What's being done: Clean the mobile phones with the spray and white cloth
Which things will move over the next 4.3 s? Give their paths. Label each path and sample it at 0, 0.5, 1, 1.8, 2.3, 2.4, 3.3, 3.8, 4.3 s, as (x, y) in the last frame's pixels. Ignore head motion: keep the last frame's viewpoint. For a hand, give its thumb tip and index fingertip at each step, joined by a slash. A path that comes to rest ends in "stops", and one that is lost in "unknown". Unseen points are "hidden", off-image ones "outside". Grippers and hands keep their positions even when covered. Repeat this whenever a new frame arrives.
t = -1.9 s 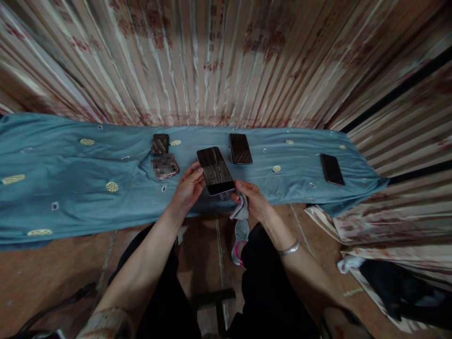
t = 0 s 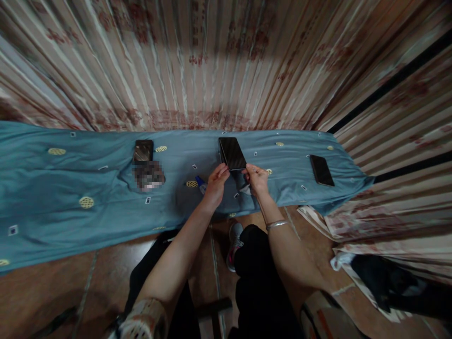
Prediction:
white cloth: (245, 187) (243, 188) (251, 185) (206, 185) (165, 185) (162, 185) (163, 188) (170, 188) (171, 189)
clear spray bottle with blue cap: (201, 185) (201, 185) (201, 185) (201, 185) (201, 185) (200, 190) (190, 202) (185, 194) (187, 194)
left hand: (229, 171)/(226, 165) (228, 170)/(224, 163) (230, 171)/(225, 163) (205, 188)/(203, 186) (162, 189)/(160, 181) (161, 191)/(160, 181) (165, 197)/(166, 184) (173, 201)/(177, 183) (174, 202)/(177, 180)
right hand: (245, 160)/(244, 169) (243, 159)/(240, 167) (246, 161)/(247, 161) (218, 166)/(209, 169) (192, 189)/(191, 181) (188, 186)/(186, 173) (179, 191)/(175, 176) (182, 197)/(173, 184) (183, 196)/(174, 183)

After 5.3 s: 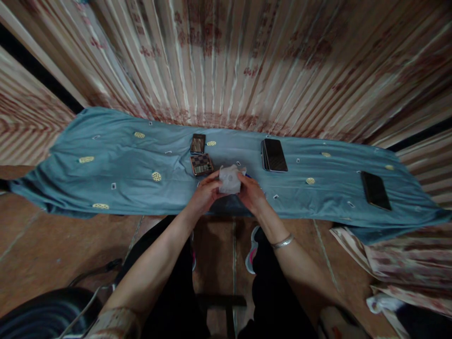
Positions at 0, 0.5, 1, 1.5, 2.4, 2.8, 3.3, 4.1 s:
white cloth: (230, 180) (235, 179) (239, 179) (241, 174) (247, 173) (245, 173) (240, 168) (218, 182)
checkered flip phone: (201, 165) (202, 163) (203, 162) (214, 176) (232, 179) (228, 183) (232, 188) (226, 198)
left hand: (224, 183)/(225, 173) (210, 172)/(192, 152) (211, 171)/(191, 150) (221, 184)/(205, 164) (230, 181)/(218, 164) (220, 173)/(223, 175) (221, 176)/(227, 177) (220, 181)/(227, 174)
right hand: (233, 171)/(233, 174) (238, 170)/(238, 173) (243, 170)/(243, 177) (246, 165)/(245, 177) (242, 168)/(240, 171) (237, 171)/(235, 178) (240, 176)/(232, 176) (232, 191)/(216, 178)

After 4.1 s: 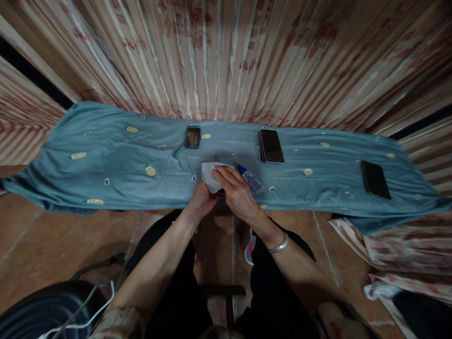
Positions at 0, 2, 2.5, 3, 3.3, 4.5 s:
white cloth: (211, 175) (215, 173) (204, 187) (209, 186) (210, 185) (209, 179)
checkered flip phone: (220, 191) (221, 190) (216, 179) (211, 167) (211, 168) hidden
right hand: (226, 184)/(210, 171) (229, 182)/(213, 169) (217, 194)/(200, 183) (222, 193)/(206, 182) (223, 191)/(209, 181) (224, 189)/(209, 175)

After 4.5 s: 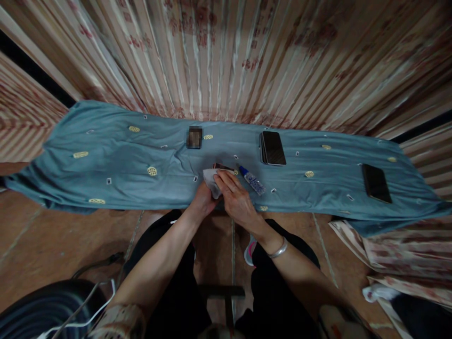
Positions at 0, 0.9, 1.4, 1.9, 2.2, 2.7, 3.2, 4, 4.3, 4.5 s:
white cloth: (211, 180) (223, 173) (215, 181) (213, 184) (209, 185) (212, 183) (205, 186) (210, 185) (211, 185) (218, 176)
checkered flip phone: hidden (218, 178) (212, 170) (214, 169) (219, 171) (213, 169) (214, 170) (216, 171) (217, 171) hidden
right hand: (226, 190)/(212, 176) (234, 184)/(223, 168) (226, 191)/(215, 177) (223, 192)/(211, 180) (220, 193)/(208, 180) (223, 192)/(211, 180) (216, 198)/(202, 185) (221, 192)/(207, 181) (221, 191)/(206, 183) (226, 183)/(214, 174)

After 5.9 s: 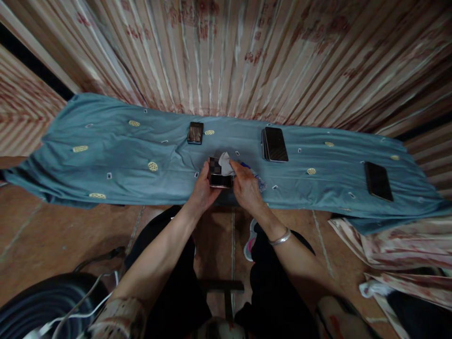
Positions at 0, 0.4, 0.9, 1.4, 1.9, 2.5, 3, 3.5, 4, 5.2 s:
white cloth: (225, 164) (220, 174) (220, 175) (212, 177) (210, 176) (216, 173) (220, 168) (227, 166) (220, 167) (222, 171)
checkered flip phone: (220, 174) (210, 168) (209, 168) (212, 166) (217, 169) (219, 177) (221, 184) (220, 176) (223, 185) (214, 171)
left hand: (208, 161)/(222, 156) (201, 159)/(211, 157) (203, 157)/(212, 157) (209, 162)/(212, 164) (209, 167)/(211, 168) (213, 167)/(218, 164) (217, 169)/(226, 165) (213, 165)/(223, 163) (221, 172)/(228, 171) (207, 161)/(216, 160)
right hand: (237, 177)/(226, 160) (230, 185)/(218, 172) (229, 184)/(219, 172) (220, 182)/(216, 184) (217, 182)/(210, 182) (223, 177)/(215, 175) (222, 174)/(218, 166) (234, 171)/(227, 165) (228, 173)/(219, 166) (228, 181)/(220, 178)

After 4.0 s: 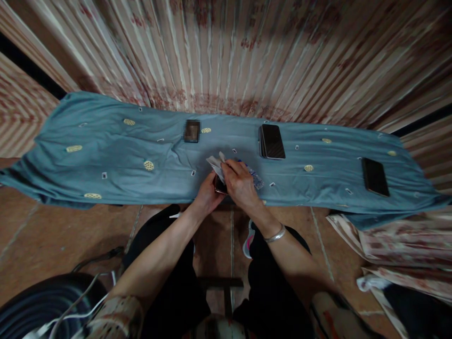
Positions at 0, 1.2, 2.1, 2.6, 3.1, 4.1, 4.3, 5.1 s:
white cloth: (217, 166) (218, 170) (203, 176) (212, 175) (221, 166) (217, 169) (220, 170) (229, 168)
checkered flip phone: (220, 184) (211, 170) (215, 168) (206, 164) (214, 171) (225, 189) (230, 192) (227, 185)
left hand: (218, 170)/(224, 169) (203, 159)/(212, 158) (209, 164)/(211, 166) (195, 157)/(206, 153) (205, 160)/(217, 158) (229, 176)/(231, 178) (230, 173)/(235, 177) (221, 168)/(230, 170)
right hand: (225, 171)/(215, 164) (225, 180)/(217, 176) (210, 185)/(202, 184) (220, 183)/(211, 181) (229, 175)/(220, 169) (228, 175)/(217, 165) (230, 172)/(220, 167) (234, 171)/(225, 166)

